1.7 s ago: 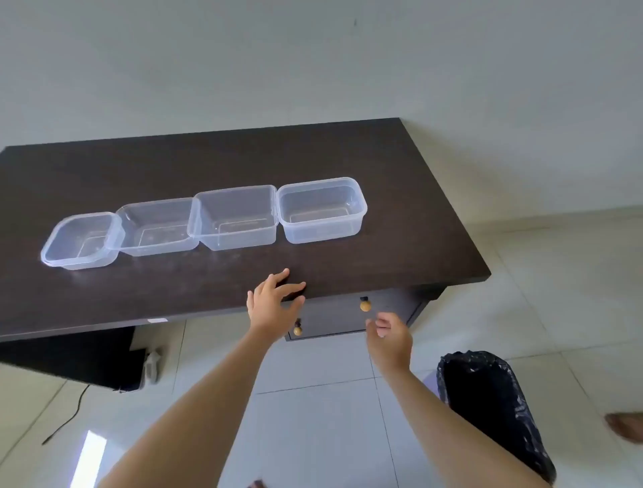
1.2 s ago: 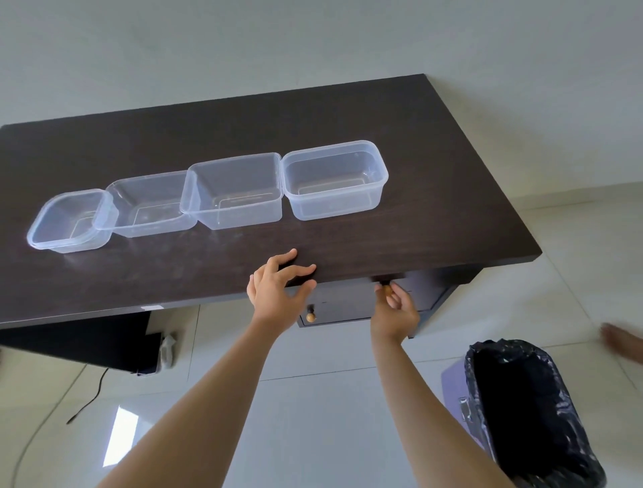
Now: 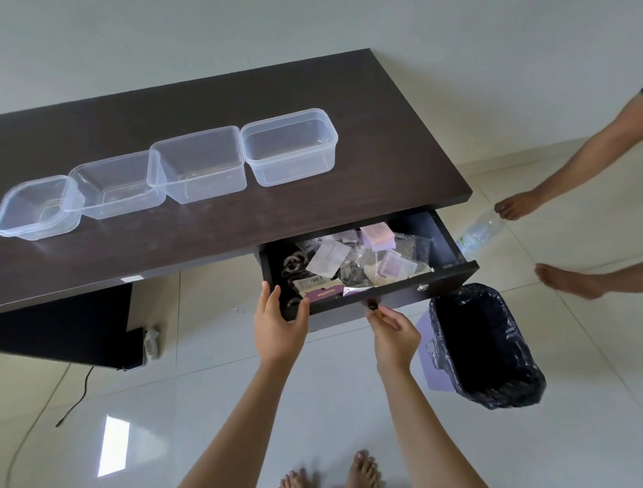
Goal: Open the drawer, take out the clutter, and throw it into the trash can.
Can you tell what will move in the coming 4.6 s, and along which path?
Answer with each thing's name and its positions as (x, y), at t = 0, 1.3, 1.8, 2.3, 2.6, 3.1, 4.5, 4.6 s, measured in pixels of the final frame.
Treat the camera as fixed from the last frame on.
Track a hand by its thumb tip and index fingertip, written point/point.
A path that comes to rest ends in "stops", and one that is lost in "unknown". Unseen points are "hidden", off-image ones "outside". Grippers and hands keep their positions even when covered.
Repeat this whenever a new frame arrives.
dark desk drawer: (362, 267) (379, 314) stops
bunch of plastic wrappers: (347, 265) (347, 265) (347, 265) (347, 265) (347, 265) (361, 319) (348, 308) (351, 307)
left hand: (305, 297)/(277, 284) (331, 405)/(289, 375) (345, 416)/(292, 378) (347, 393)/(302, 360) (365, 371)/(310, 348) (354, 325)/(324, 305) (329, 309)/(317, 298) (326, 309)/(318, 307)
right hand: (369, 314)/(377, 307) (396, 411)/(405, 404) (392, 413)/(403, 407) (451, 382)/(467, 367) (395, 333)/(421, 293) (401, 339)/(419, 316) (365, 312)/(367, 299) (367, 306)/(370, 298)

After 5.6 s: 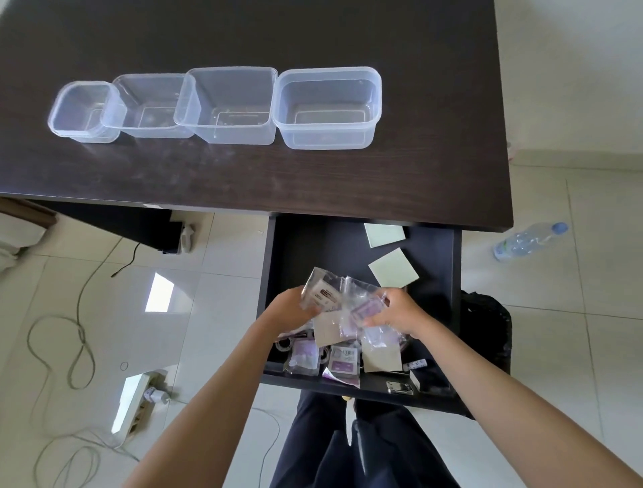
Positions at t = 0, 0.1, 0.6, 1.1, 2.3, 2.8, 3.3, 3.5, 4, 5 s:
bunch of plastic wrappers: (342, 314) (341, 316) (335, 338) (337, 340) (336, 336) (345, 317) (376, 308) (422, 308) (560, 336) (484, 348)
left hand: (321, 308)/(319, 303) (322, 313)/(316, 303) (317, 334)/(315, 332) (321, 344)/(323, 336) (319, 349)/(321, 335) (333, 305)/(329, 313) (344, 304)/(346, 290) (389, 303)/(392, 291) (529, 333)/(534, 322) (489, 352)/(466, 337)
right hand: (360, 326)/(369, 300) (360, 330)/(363, 303) (355, 342)/(359, 321) (353, 350)/(350, 327) (345, 342)/(345, 348) (353, 314)/(363, 308) (391, 309)/(413, 284) (438, 310)/(460, 292) (567, 333)/(574, 315) (497, 345)/(506, 334)

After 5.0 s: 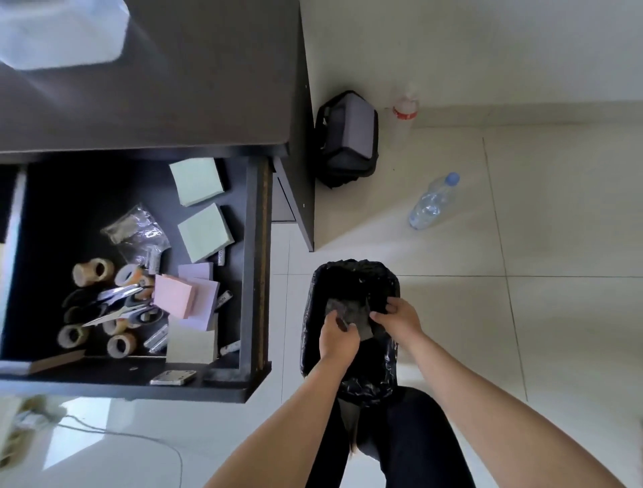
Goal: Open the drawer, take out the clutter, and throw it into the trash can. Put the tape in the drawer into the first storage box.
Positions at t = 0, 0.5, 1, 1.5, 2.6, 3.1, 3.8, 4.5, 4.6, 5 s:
bunch of plastic wrappers: (355, 320) (325, 345) (325, 345) (325, 345) (325, 345) (325, 345) hidden hidden hidden hidden
small clear plastic bag: (137, 232) (137, 232) (144, 229) (161, 233) (346, 331) hidden hidden hidden hidden hidden
pair of tan tape rolls: (93, 272) (93, 272) (93, 272) (93, 272) (93, 272) (93, 272) (93, 272) (93, 272) (94, 271) (113, 286)
gray-and-black scissors: (126, 314) (126, 314) (126, 314) (126, 314) (126, 314) (126, 314) (103, 314) (105, 291) (114, 279) (102, 237)
left hand: (353, 324)/(335, 310) (200, 339)/(207, 322) (20, 343)/outside (30, 376)/(12, 300) (126, 389)/(110, 344) (133, 389)/(111, 345) (74, 330)/(71, 293) (72, 306)/(86, 284) (71, 303)/(83, 273) (88, 308)/(100, 276)
right hand: (369, 315)/(387, 301) (282, 298)/(280, 287) (126, 255)/(139, 238) (131, 267)/(147, 239) (332, 356)/(354, 335) (305, 332)/(315, 315) (113, 323)/(121, 293) (151, 299)/(161, 290) (161, 287)/(173, 282) (163, 292)/(167, 286)

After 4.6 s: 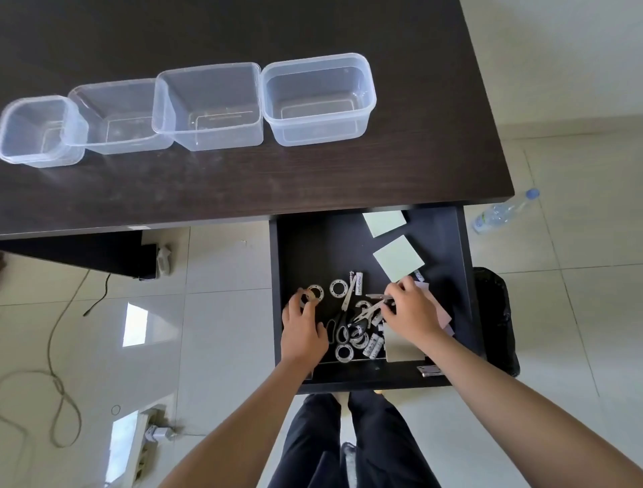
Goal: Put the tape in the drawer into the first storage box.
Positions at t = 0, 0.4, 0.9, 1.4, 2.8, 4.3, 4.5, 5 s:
pair of tan tape rolls: (311, 295) (322, 306) (326, 308) (324, 311) (326, 310) (54, 140) (62, 144) (41, 139)
pair of tan tape rolls: (339, 289) (339, 289) (339, 289) (347, 296) (347, 284) (37, 119) (52, 130) (50, 132)
gray-and-black scissors: (382, 301) (389, 273) (392, 278) stops
left hand: (319, 321)/(317, 298) (325, 324)/(322, 299) (322, 305)/(325, 288) (318, 308)/(318, 287) (317, 302)/(321, 292) outside/(2, 105) (4, 122)/(12, 107) outside
right hand: (384, 304)/(389, 299) (387, 307)/(389, 303) (362, 328)/(365, 304) (367, 312)/(365, 312) (357, 283)/(349, 283) (27, 115)/(32, 117) (40, 121)/(41, 120) (26, 120)/(20, 112)

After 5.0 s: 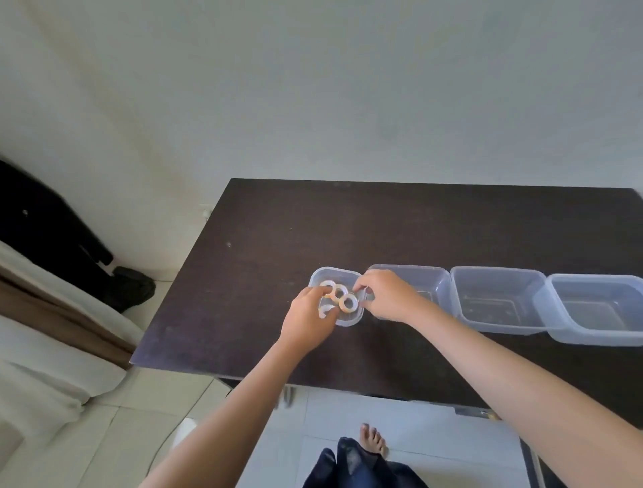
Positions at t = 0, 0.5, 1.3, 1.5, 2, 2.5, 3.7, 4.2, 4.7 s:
pair of pale tape rolls: outside outside outside outside outside outside outside outside (533, 470)
pair of orange-tan tape rolls: hidden hidden hidden hidden outside outside outside outside (580, 463)
left hand: (334, 309)/(331, 290) (460, 452)/(455, 422) outside outside outside outside outside outside (529, 464)/(539, 464)
right hand: (362, 300)/(353, 290) (531, 476)/(519, 449) outside outside outside outside outside outside (591, 478)/(588, 466)

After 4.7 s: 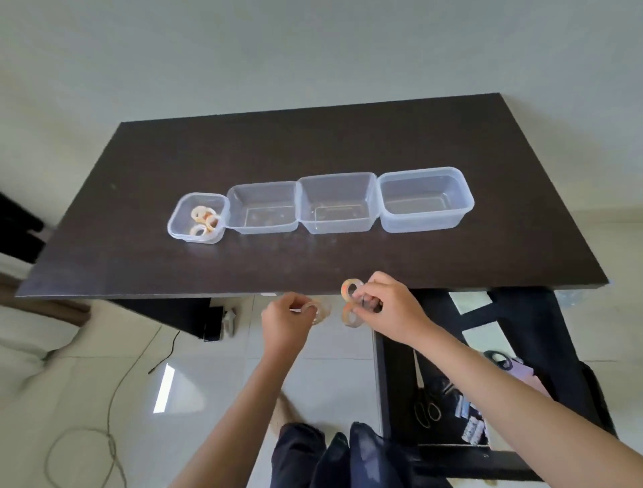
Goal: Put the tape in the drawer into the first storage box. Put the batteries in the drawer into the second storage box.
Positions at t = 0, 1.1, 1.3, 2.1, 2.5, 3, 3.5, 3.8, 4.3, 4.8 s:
pair of pale tape rolls: (314, 312) (181, 208) (181, 208) (184, 216) (184, 216) hidden hidden hidden hidden hidden
pair of orange-tan tape rolls: (353, 303) (202, 209) (205, 208) (205, 208) (205, 208) hidden hidden hidden hidden hidden
pink and purple sticky notes: (527, 379) hidden hidden hidden hidden (517, 376) (505, 378) (499, 378) (472, 341) (439, 342)
bunch of batteries: (470, 425) (470, 425) (470, 425) (470, 425) (470, 425) (468, 406) (467, 399) (462, 401) (464, 415) (464, 418)
left hand: (311, 308)/(315, 306) (171, 214)/(181, 212) (177, 207)/(182, 196) (417, 310)/(420, 299) (435, 363)/(435, 354) (459, 406)/(457, 396) (466, 402)/(451, 376) (463, 402)/(446, 379) (457, 411)/(444, 399) (454, 412)/(442, 400)
right hand: (354, 310)/(354, 302) (204, 210)/(198, 206) (212, 207)/(208, 197) (445, 318)/(439, 305) (499, 377)/(487, 368) (513, 392)/(505, 375) (502, 398)/(514, 361) (502, 390)/(513, 368) (470, 351)/(484, 334) (443, 361)/(447, 332)

